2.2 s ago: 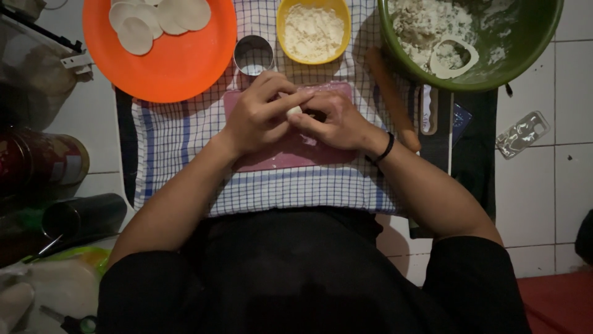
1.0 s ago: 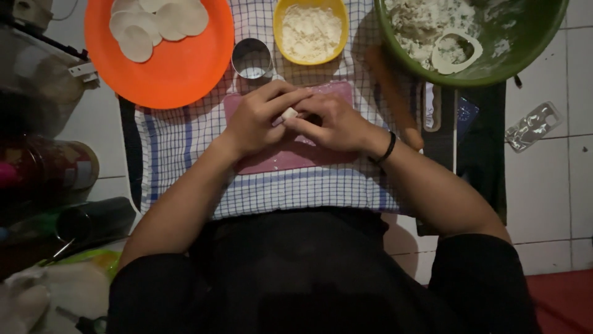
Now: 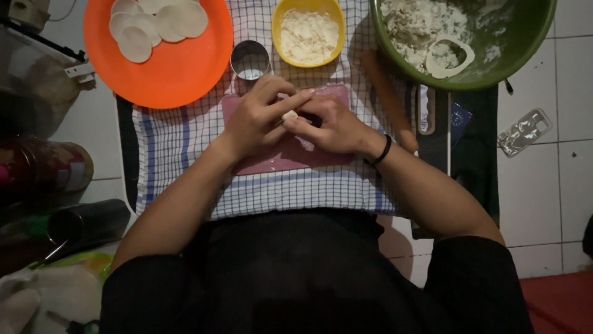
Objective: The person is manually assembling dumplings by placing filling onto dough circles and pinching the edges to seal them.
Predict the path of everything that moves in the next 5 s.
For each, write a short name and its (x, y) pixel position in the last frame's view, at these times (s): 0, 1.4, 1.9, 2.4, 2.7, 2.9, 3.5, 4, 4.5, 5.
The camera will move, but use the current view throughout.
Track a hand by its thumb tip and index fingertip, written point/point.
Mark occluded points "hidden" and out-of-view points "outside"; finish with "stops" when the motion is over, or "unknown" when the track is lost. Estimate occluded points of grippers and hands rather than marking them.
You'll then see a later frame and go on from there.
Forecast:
right hand: (289, 124)/(302, 129) (289, 126)/(297, 132) (288, 125)/(304, 137) (286, 128)/(304, 134) (286, 129)/(306, 132) (284, 129)/(306, 133) (282, 135)/(301, 135) (284, 130)/(306, 140) stops

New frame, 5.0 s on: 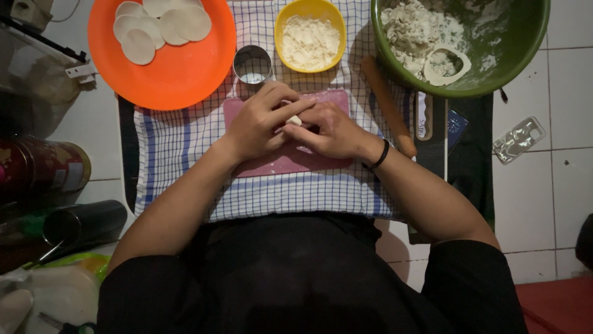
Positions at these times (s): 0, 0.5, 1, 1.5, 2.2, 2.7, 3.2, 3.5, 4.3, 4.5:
right hand: (285, 131)/(308, 139) (284, 134)/(302, 141) (286, 134)/(298, 135) (290, 130)/(305, 137) (290, 129)/(306, 138) (298, 114)/(303, 136) (298, 113)/(302, 134) (292, 111)/(299, 126) (286, 126)/(300, 130) (291, 122)/(302, 131)

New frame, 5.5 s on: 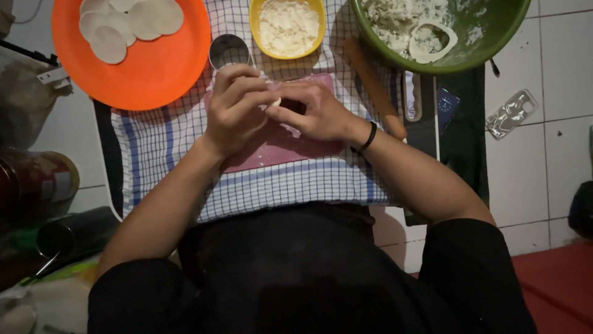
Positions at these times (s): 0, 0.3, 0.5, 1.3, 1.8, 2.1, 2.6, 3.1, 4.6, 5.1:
small white dough dumpling: (275, 103) (275, 104) (271, 103) (297, 112) hidden hidden hidden (280, 127) (272, 117) (272, 118)
small black table with checkered cloth: (263, 100) (263, 100) (263, 100) (263, 100) (263, 100) (267, 105) (271, 118) stops
left hand: (281, 103)/(279, 95) (280, 102)/(278, 95) (281, 102)/(282, 93) (257, 142)/(255, 112) (109, 148)/(83, 128) (111, 146)/(93, 134) (119, 163)/(102, 150) (256, 131)/(260, 106) (265, 114)/(266, 106) (268, 121)/(268, 108)
right hand: (269, 109)/(268, 107) (269, 111)/(267, 107) (272, 106)/(266, 107) (291, 117)/(287, 113) (427, 133)/(424, 130) (426, 120)/(419, 137) (416, 133)/(419, 147) (273, 128)/(274, 137) (267, 127)/(268, 128) (271, 128)/(265, 131)

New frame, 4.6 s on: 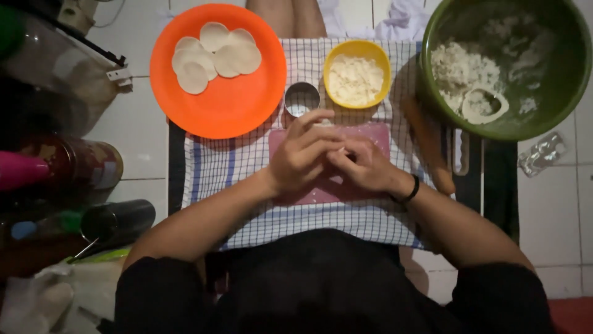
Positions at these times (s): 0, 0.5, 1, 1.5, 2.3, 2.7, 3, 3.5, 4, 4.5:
small white dough dumpling: (341, 150) (340, 150) (336, 148) hidden hidden (341, 150) (337, 154) (366, 183) (372, 173) (367, 159)
left hand: (339, 149)/(344, 143) (342, 155)/(344, 143) (341, 148)/(347, 134) (346, 158)/(355, 146) (342, 153)/(350, 142) (343, 149)/(352, 140) (349, 154)/(354, 140) (374, 183)/(373, 177) (383, 171)/(380, 182) (364, 153)/(367, 155)
right hand: (331, 157)/(330, 156) (334, 158)/(326, 159) (335, 155)/(329, 154) (331, 163)/(319, 159) (330, 162)/(321, 159) (333, 155)/(326, 156) (352, 159)/(345, 168) (387, 187)/(379, 187) (368, 187)/(374, 184) (357, 173)/(366, 163)

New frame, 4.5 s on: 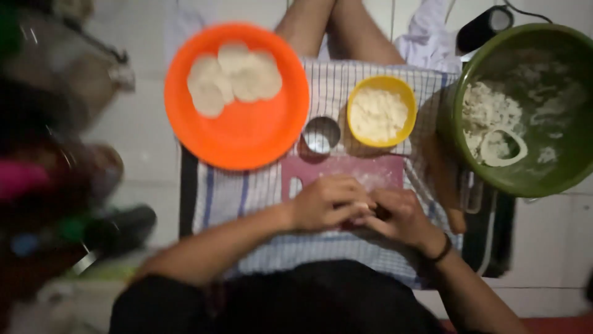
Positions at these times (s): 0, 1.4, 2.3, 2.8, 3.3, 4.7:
small white dough dumpling: (369, 208) (344, 194) (341, 198) (339, 199) (339, 198) (344, 182)
left hand: (364, 210)/(368, 208) (339, 189)/(337, 203) (339, 191)/(332, 212) (341, 192)/(345, 192) (343, 189)/(345, 191) (349, 178)/(349, 172)
right hand: (361, 216)/(369, 207) (341, 211)/(342, 212) (339, 200)/(348, 211) (334, 210)/(346, 213) (342, 198)/(350, 214) (337, 196)/(348, 201)

